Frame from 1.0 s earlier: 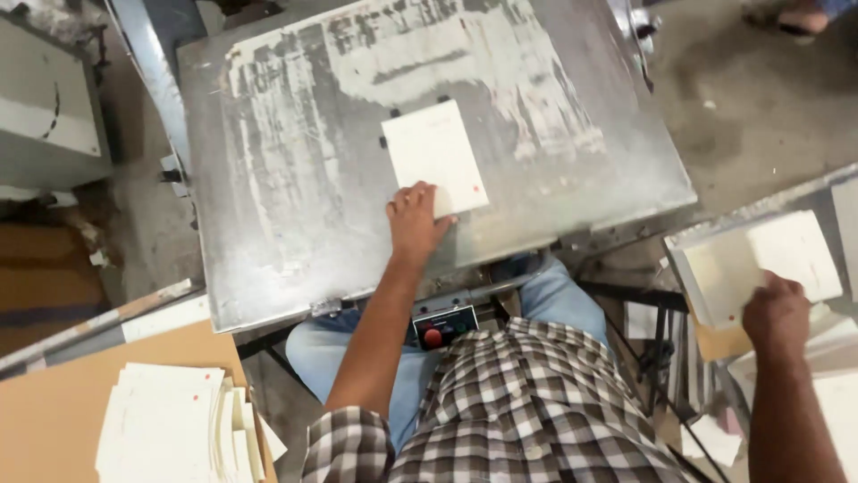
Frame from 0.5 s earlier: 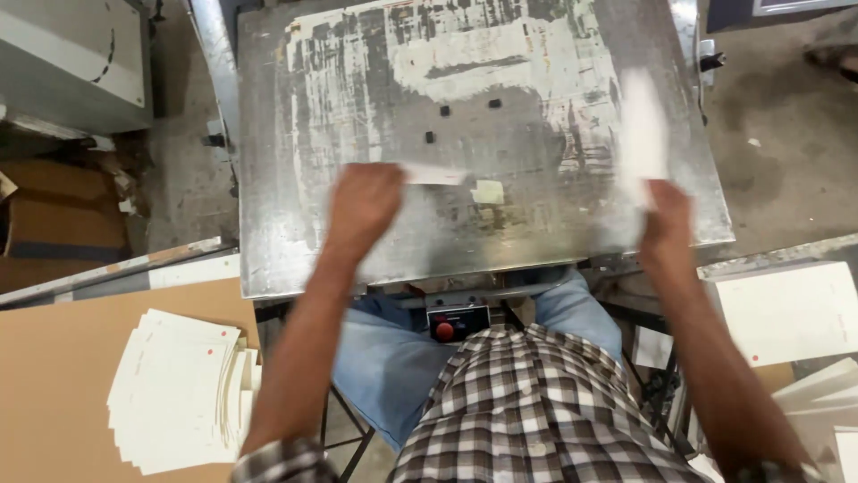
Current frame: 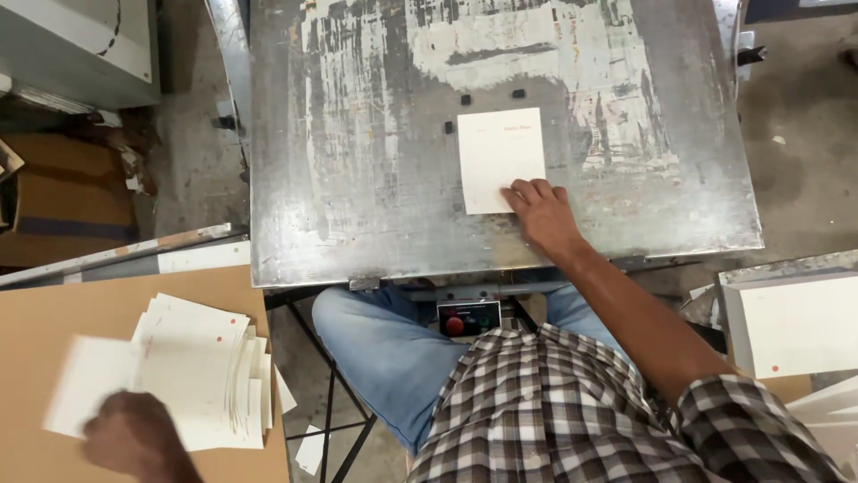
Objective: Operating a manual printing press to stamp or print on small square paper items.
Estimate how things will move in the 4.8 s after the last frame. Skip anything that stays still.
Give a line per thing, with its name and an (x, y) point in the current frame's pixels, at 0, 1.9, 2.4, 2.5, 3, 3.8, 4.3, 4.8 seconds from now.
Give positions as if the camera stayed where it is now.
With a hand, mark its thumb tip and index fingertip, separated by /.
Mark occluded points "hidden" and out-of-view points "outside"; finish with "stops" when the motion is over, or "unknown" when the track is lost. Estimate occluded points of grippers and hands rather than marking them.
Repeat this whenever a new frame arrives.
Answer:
white printed paper card: (94, 385) hidden hidden hidden hidden (183, 386) (183, 386) hidden
white printed paper card: (501, 160) hidden hidden hidden hidden (513, 154) (278, 184) (161, 382)
white printed paper card: (804, 325) (804, 325) (818, 325) (819, 323) (813, 327) outside (546, 172) (506, 159)
right hand: (526, 215)/(508, 190) (711, 272)/(745, 252) (755, 339)/(793, 321) (761, 343)/(790, 321) (759, 349)/(781, 325) outside (559, 230)/(553, 199) (534, 213)/(513, 190)

